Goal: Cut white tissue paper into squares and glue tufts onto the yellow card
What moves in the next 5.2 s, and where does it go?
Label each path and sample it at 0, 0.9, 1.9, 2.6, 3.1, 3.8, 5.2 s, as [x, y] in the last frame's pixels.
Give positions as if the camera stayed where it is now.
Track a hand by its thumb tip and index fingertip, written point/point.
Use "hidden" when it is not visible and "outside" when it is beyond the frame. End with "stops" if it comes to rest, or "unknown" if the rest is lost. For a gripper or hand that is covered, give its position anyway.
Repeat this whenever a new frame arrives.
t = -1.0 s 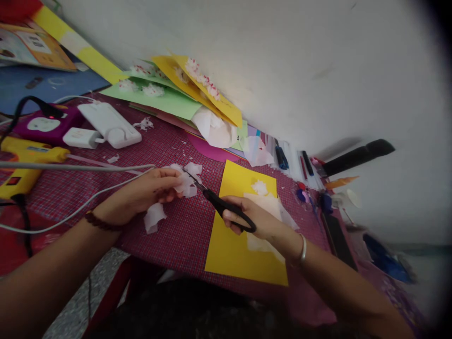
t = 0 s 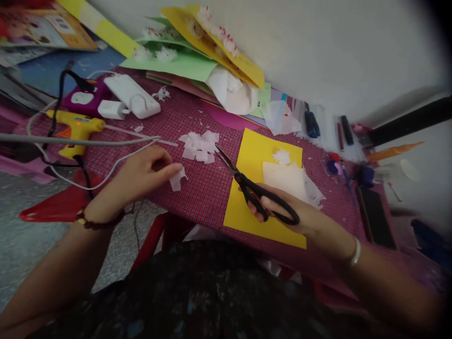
black-handled scissors: [246, 185] [242, 160] [231, 165] [237, 158] [232, 162] [229, 160] [239, 156]
white tissue strip: [177, 178] hidden [191, 158] [193, 141] [194, 143] [196, 145] [193, 136]
right hand: [258, 200]/[253, 207] [254, 164]/[241, 184] [235, 182]/[229, 182] [246, 167]/[241, 179] [241, 173]/[234, 185] [230, 173]/[227, 177] [252, 163]/[242, 181]

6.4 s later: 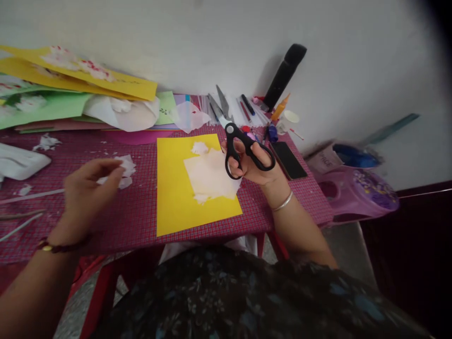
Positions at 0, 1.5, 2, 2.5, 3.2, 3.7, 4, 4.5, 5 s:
black-handled scissors: [234, 134] [248, 129] [243, 131] [237, 132] [257, 124] [267, 119] [263, 122] [219, 182] [216, 214]
white tissue strip: hidden [156, 181] [143, 172] hidden hidden hidden hidden hidden hidden
white tissue sheet: [211, 175] [211, 175] [211, 175] [211, 175] [210, 171] [214, 172] [156, 148] [150, 210] [150, 214]
left hand: [137, 170]/[136, 164] [159, 180]/[157, 189] [147, 173]/[133, 184] [60, 133]/[52, 148] [225, 200]/[231, 191] [213, 174]/[206, 177] [136, 127]/[122, 135] [143, 241]/[151, 245] [131, 247]/[139, 248]
right hand: [247, 136]/[224, 146] [260, 140]/[243, 141] [252, 144]/[239, 146] [246, 142]/[238, 146] [262, 127]/[246, 133] [267, 129]/[256, 137] [268, 135]/[256, 140] [222, 201]/[216, 185] [225, 228]/[211, 208]

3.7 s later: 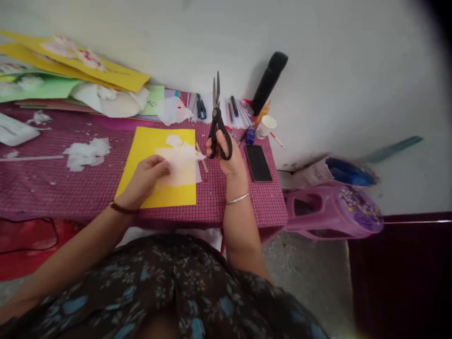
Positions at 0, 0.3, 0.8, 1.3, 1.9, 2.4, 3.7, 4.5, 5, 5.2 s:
black-handled scissors: [217, 119] [214, 122] [170, 171] [167, 200] [173, 209] [170, 217] [155, 209] [152, 204] [147, 201] [150, 199]
white tissue sheet: [179, 164] [118, 134] [115, 189] [115, 193] [114, 189] [131, 195] [132, 198] [135, 203] [129, 203] [122, 204]
left hand: [171, 164]/[166, 166] [91, 111]/[79, 117] [97, 212]/[102, 216] [86, 215]/[91, 217] [95, 209]/[97, 207] [119, 224]/[125, 218] [118, 227]/[124, 225] [119, 230]/[127, 228] [113, 231]/[122, 229] [95, 209]/[104, 204]
right hand: [213, 128]/[211, 135] [214, 134]/[212, 138] [163, 186]/[172, 174] [167, 212]/[166, 195] [167, 232]/[172, 208] [166, 230]/[172, 224] [146, 217]/[163, 224] [140, 211]/[161, 223] [135, 207]/[159, 215] [142, 204]/[164, 214]

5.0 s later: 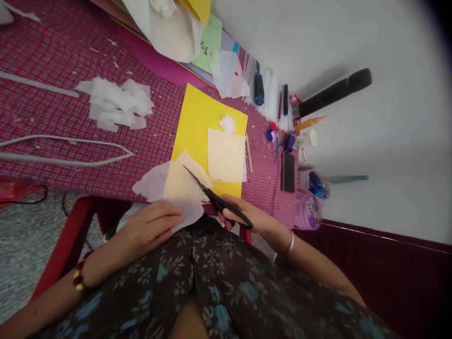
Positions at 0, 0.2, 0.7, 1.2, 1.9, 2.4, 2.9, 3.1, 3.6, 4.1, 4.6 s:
black-handled scissors: [215, 200] [217, 198] [216, 195] [209, 178] [193, 163] [206, 167] [219, 167] [225, 168] [239, 165] [189, 154] [152, 132]
white tissue sheet: [174, 187] [175, 191] [174, 186] [165, 168] [145, 156] [154, 167] [199, 92] [216, 63] [200, 100] stops
white tissue strip: hidden hidden hidden hidden hidden [185, 148] [185, 148] [185, 148] [185, 148] [111, 113] [93, 109]
left hand: [174, 225]/[183, 223] [161, 201]/[165, 194] [171, 165]/[163, 165] [174, 148]/[168, 152] [157, 134]/[148, 139] [165, 146]/[158, 151] unknown
right hand: [222, 214]/[219, 213] [226, 211]/[224, 213] [228, 207]/[220, 210] [219, 196]/[211, 193] [189, 180]/[187, 167] [208, 184]/[200, 174] [235, 182]/[220, 185] [242, 185]/[224, 187] [255, 185]/[228, 179] [199, 176]/[184, 169] [157, 146]/[159, 153]

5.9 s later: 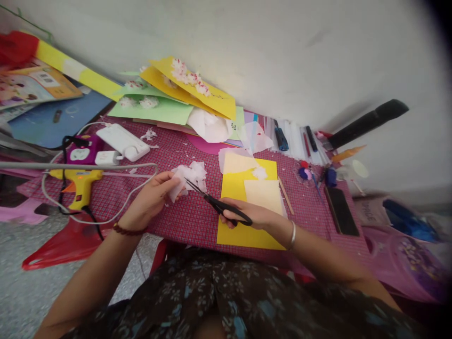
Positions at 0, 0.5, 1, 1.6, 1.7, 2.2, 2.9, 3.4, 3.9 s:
black-handled scissors: [215, 202] [210, 200] [210, 195] [213, 202] [213, 201] [212, 200] [214, 195] [295, 209] [302, 221]
left hand: [184, 180]/[178, 185] [188, 184]/[184, 190] [186, 186]/[182, 190] [187, 181]/[182, 188] [188, 183]/[183, 188] [188, 187]/[183, 174] [185, 179]/[185, 169] [209, 187]/[210, 183] [240, 176]/[240, 179]
right hand: [223, 215]/[219, 215] [215, 212]/[212, 211] [214, 207]/[215, 207] [216, 217]/[211, 208] [212, 216]/[209, 206] [212, 215]/[209, 205] [225, 202]/[221, 210] [314, 226]/[277, 215] [323, 239]/[286, 225]

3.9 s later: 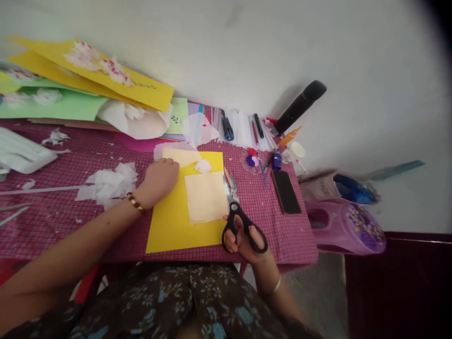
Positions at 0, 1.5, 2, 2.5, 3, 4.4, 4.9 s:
black-handled scissors: [236, 211] [218, 255] [207, 254] [210, 256] [206, 254] [203, 259] [205, 256]
white tissue sheet: [177, 154] [152, 226] [154, 238] [154, 240] [155, 240] [162, 250] [163, 249]
left hand: [179, 173]/[176, 177] [161, 243]/[159, 247] [169, 262]/[166, 275] [172, 260]/[169, 277] [170, 260]/[169, 275] [185, 279]/[182, 280] [180, 265]/[180, 274]
right hand: [251, 225]/[224, 217] [237, 279]/[217, 260] [224, 271]/[207, 259] [218, 280]/[207, 256] [216, 270]/[208, 257] [205, 283]/[203, 265] [206, 279]/[207, 263]

